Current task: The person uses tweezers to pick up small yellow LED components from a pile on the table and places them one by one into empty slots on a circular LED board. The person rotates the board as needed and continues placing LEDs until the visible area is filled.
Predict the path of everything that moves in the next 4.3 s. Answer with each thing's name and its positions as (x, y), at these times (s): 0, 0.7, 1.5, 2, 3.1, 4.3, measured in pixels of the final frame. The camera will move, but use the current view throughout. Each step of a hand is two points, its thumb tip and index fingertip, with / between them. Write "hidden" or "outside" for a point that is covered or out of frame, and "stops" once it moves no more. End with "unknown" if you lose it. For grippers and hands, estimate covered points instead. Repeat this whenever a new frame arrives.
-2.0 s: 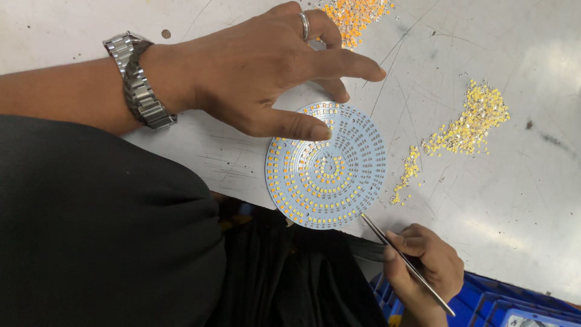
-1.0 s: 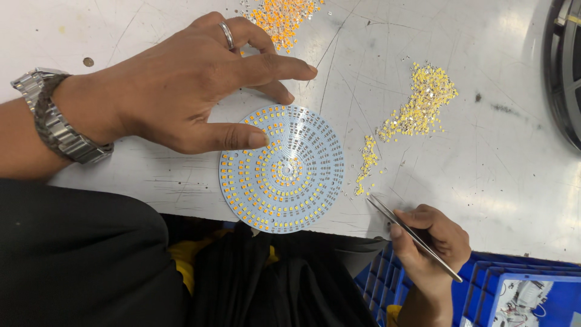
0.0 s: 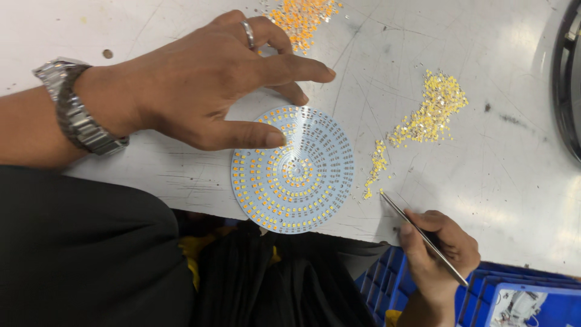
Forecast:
metal tweezers: (424, 239) (396, 236) (427, 228) (425, 230) (393, 229) (432, 220)
tiny yellow LED chip: (381, 192) (339, 203) hidden hidden hidden hidden
tiny yellow LED chip: hidden hidden (379, 187) (375, 190) (338, 200) hidden
right hand: (406, 220)/(414, 214) (372, 225)/(382, 218) (406, 213)/(413, 206) (402, 216)/(408, 209) (367, 220)/(376, 214) (406, 204)/(411, 197)

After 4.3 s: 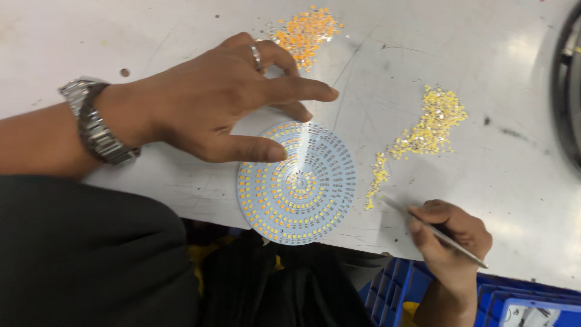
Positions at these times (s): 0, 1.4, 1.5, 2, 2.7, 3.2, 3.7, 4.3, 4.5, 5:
round LED circuit board: (296, 183) (296, 183) (296, 183) (274, 144) (270, 152) (272, 153) (271, 156) (271, 163) stops
metal tweezers: (435, 233) (439, 266) (434, 263) (396, 219) (382, 250) (368, 245) (405, 247) (385, 250) (373, 238) (372, 235)
left hand: (284, 160)/(331, 92) (300, 110)/(325, 52) (301, 109)/(327, 52) (300, 82)/(319, 28) (290, 89)/(313, 30) (302, 103)/(324, 40) (278, 98)/(299, 40) (281, 99)/(298, 40) (279, 104)/(300, 43) (281, 110)/(303, 49)
right hand: (408, 216)/(413, 209) (441, 268)/(422, 258) (443, 269)/(423, 260) (415, 233)/(399, 237) (377, 242)/(383, 242) (359, 231)/(367, 227) (395, 223)/(398, 221) (369, 222)/(376, 223) (359, 218)/(367, 215) (356, 214)/(366, 209)

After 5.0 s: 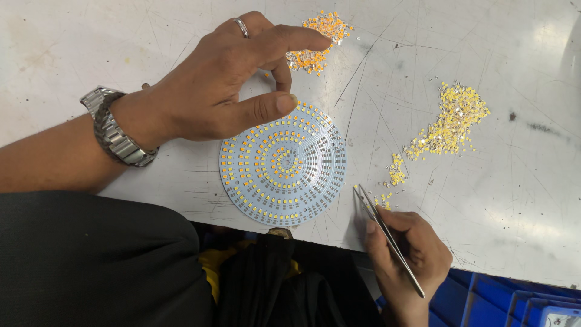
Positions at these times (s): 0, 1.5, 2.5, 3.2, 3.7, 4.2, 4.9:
metal tweezers: (390, 241) (349, 236) (421, 253) (420, 248) (421, 250) (415, 249) (388, 240)
tiny yellow LED chip: (356, 188) (315, 181) hidden hidden hidden hidden hidden
tiny yellow LED chip: hidden hidden hidden hidden hidden (381, 194) (342, 190)
left hand: (293, 115)/(314, 53) (316, 121)/(336, 58) (288, 129)/(321, 61) (292, 130)/(326, 61) (292, 132)/(325, 63) (292, 129)/(326, 60) (307, 133)/(343, 62)
right hand: (374, 220)/(384, 214) (328, 213)/(338, 208) (406, 227)/(411, 226) (406, 222)/(411, 221) (407, 225)/(413, 223) (400, 223)/(408, 222) (367, 220)/(373, 215)

